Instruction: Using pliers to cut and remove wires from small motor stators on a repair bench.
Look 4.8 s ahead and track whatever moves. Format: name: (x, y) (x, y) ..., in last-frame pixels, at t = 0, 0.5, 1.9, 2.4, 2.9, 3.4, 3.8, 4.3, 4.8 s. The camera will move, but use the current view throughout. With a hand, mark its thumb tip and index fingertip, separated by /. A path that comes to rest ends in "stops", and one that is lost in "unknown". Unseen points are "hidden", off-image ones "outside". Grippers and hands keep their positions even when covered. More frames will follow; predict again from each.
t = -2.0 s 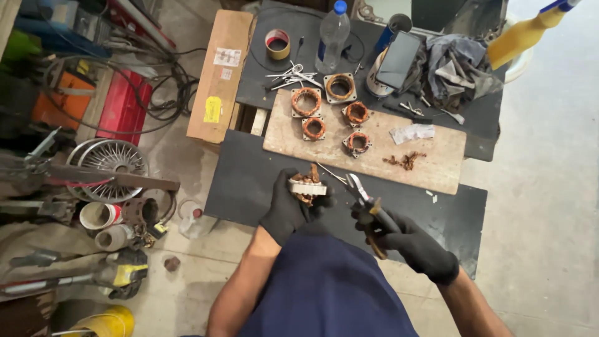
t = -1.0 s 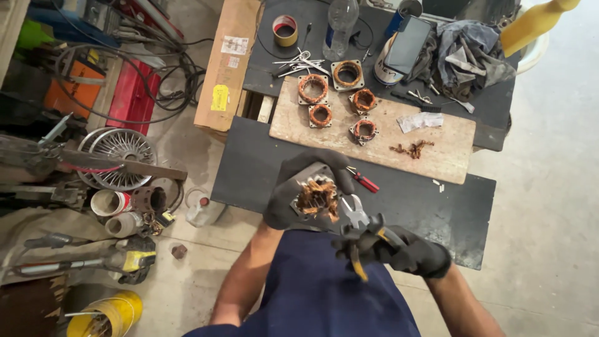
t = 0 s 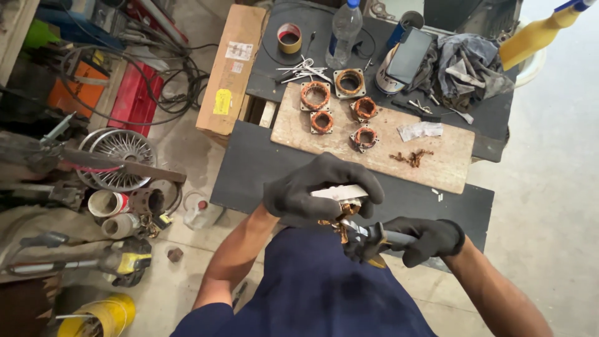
small square stator with cut windings: (339, 198) (346, 175) (313, 169) (309, 166) (317, 167) (337, 164) (336, 146) (346, 148) (344, 153)
black and yellow pliers: (373, 238) (376, 217) (383, 181) (358, 207) (367, 205) (376, 206) (364, 195) (378, 193) (380, 193)
left hand: (343, 217)/(380, 204) (364, 155)/(391, 160) (324, 159)/(328, 150) (293, 155)/(304, 162) (302, 147)/(319, 154) (321, 136)/(341, 151) (309, 135)/(350, 139) (318, 144)/(340, 135) (335, 157)/(338, 142)
right hand: (403, 268)/(363, 257) (385, 230)/(386, 209) (381, 192)/(402, 177) (357, 218)/(350, 216) (362, 224)/(358, 222) (386, 231)/(372, 226) (370, 236)/(351, 215) (399, 234)/(356, 194) (389, 227)/(362, 210)

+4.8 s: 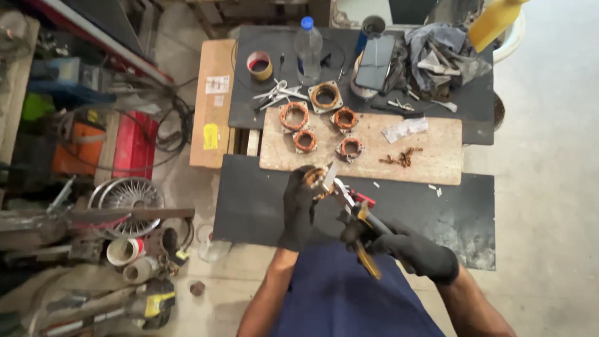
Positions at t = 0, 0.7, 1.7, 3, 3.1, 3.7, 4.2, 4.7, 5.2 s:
small square stator with cut windings: (322, 180) (316, 187) (324, 179) (320, 180) (321, 184) (326, 197) (305, 186) (306, 207) (292, 204)
black and yellow pliers: (359, 217) (362, 221) (359, 201) (361, 197) (358, 199) (357, 213) (355, 192) (395, 215) (359, 227)
left hand: (314, 185)/(315, 169) (323, 201)/(304, 179) (333, 200)/(321, 164) (322, 177)/(321, 160) (324, 183)/(323, 162) (318, 181)/(333, 181) (290, 173)/(307, 188) (302, 192)/(305, 208) (281, 199)/(274, 208)
right hand: (374, 251)/(346, 237) (373, 257)/(352, 246) (368, 232)/(356, 221) (363, 227)/(351, 220) (361, 222)/(352, 217) (361, 245)/(357, 240) (369, 211)/(357, 215) (392, 238)/(386, 218) (359, 247)/(354, 230)

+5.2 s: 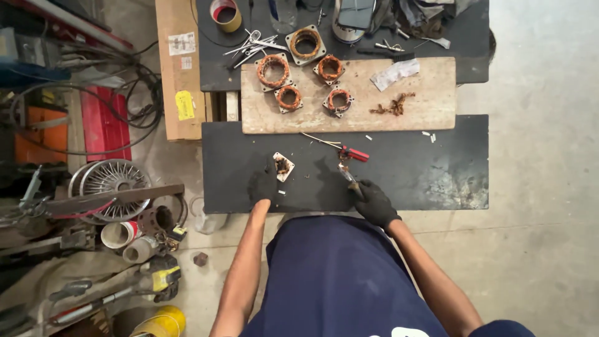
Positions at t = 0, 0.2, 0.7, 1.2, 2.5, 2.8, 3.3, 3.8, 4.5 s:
black and yellow pliers: (353, 183) (359, 181) (390, 192) (418, 157) (418, 165) stops
pile of copper wire scraps: (393, 106) (393, 106) (393, 106) (393, 106) (393, 106) (401, 101) (419, 90) (402, 126) (392, 130)
left hand: (269, 163)/(263, 173) (275, 163)/(260, 175) (358, 158)/(338, 148) (385, 132)/(383, 131) (395, 115)/(385, 96) (363, 145)/(355, 134) (336, 175)/(326, 175) (318, 177)/(314, 170) (296, 183)/(292, 176)
right hand: (354, 203)/(347, 186) (358, 202)/(354, 184) (386, 207)/(387, 189) (417, 175)/(407, 158) (418, 116)/(426, 97) (387, 107)/(395, 87) (421, 75)/(422, 80) (414, 111)/(401, 108) (394, 117)/(391, 110)

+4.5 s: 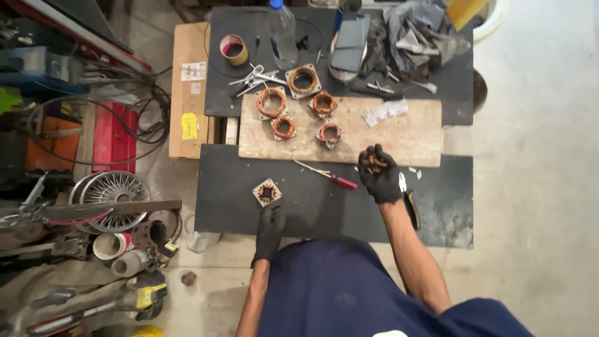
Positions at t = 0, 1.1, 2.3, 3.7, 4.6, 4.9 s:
small square stator with cut windings: (267, 193) (267, 193) (267, 193) (273, 257) (275, 221) (280, 219)
pile of copper wire scraps: (376, 164) hidden (387, 142) stops
left hand: (282, 208)/(280, 200) (281, 191)/(281, 186) (259, 205)/(250, 198) (256, 258)/(258, 238) (265, 224)/(266, 205) (260, 211)/(267, 200)
right hand: (380, 152)/(377, 145) (383, 133)/(393, 121) (369, 191)/(370, 187) (261, 278)/(260, 236) (267, 231)/(274, 207) (267, 247)/(278, 204)

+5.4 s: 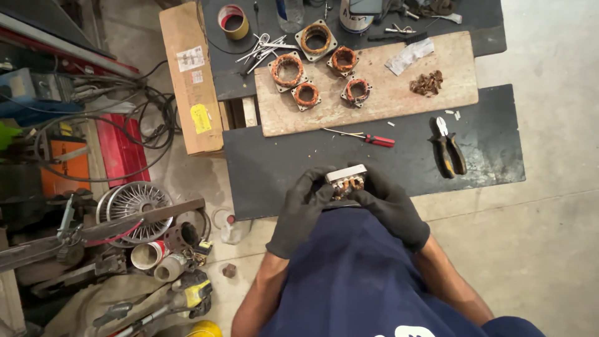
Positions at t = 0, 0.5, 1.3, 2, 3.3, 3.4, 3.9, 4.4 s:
small square stator with cut windings: (346, 182) (315, 183) (335, 177) (351, 176) (316, 179) (298, 186) (261, 225) (249, 212)
black and yellow pliers: (446, 145) (446, 145) (447, 147) (411, 166) (407, 175) (395, 176) (339, 183) (344, 178)
small white insulation piece: hidden hidden hidden hidden (356, 184) (350, 183) (316, 181) (326, 158)
left hand: (332, 183)/(331, 169) (334, 168)/(346, 163) (326, 162)/(343, 155) (344, 185)/(354, 160) (319, 163)/(321, 162) (281, 167)/(289, 165) (236, 214)/(252, 209) (224, 210)/(239, 201)
right hand: (350, 191)/(351, 161) (345, 183)/(330, 191) (448, 148)/(440, 145) (423, 170)/(417, 162) (409, 169)/(414, 165) (397, 174)/(405, 170) (343, 189)/(338, 181) (351, 192)/(348, 190)

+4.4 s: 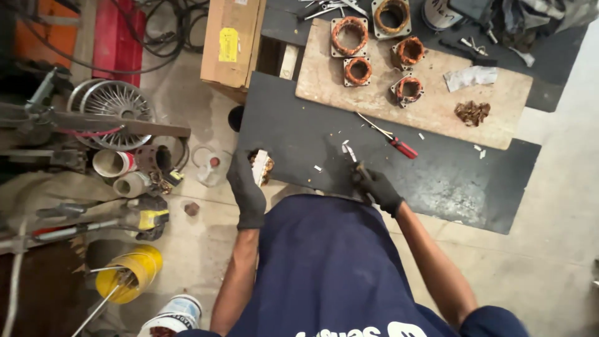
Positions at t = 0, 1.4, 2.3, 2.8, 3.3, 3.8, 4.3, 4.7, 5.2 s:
small square stator with cut windings: (261, 167) (256, 191) (265, 182) (315, 165) (333, 173) (349, 170) stops
black and yellow pliers: (360, 169) (342, 186) (366, 180) (478, 172) (458, 169) (454, 162) (456, 160) (475, 174) (502, 174)
small white insulation piece: (421, 136) (421, 136) (421, 136) (421, 136) (421, 136) (426, 138) (428, 137) (468, 146) (503, 151)
small white insulation piece: (317, 168) (317, 168) (344, 154) (475, 146) (482, 149) stops
small white insulation piece: (345, 142) (461, 145) (461, 145) (461, 145) (461, 145) (461, 145) (461, 145) hidden hidden
left hand: (244, 157)/(259, 153) (242, 163)/(255, 170) (256, 160)/(268, 168) (300, 151)/(313, 152) (316, 151)/(327, 160) (339, 156)/(343, 152) (341, 155)/(348, 152) (348, 153)/(354, 154) (345, 155)/(353, 157)
right hand: (358, 184)/(354, 181) (348, 198)/(340, 191) (366, 192)/(360, 185) (462, 180)/(469, 174) (446, 187)/(436, 173) (450, 173)/(439, 168) (447, 170)/(441, 165) (456, 186)/(454, 181) (479, 178)/(490, 176)

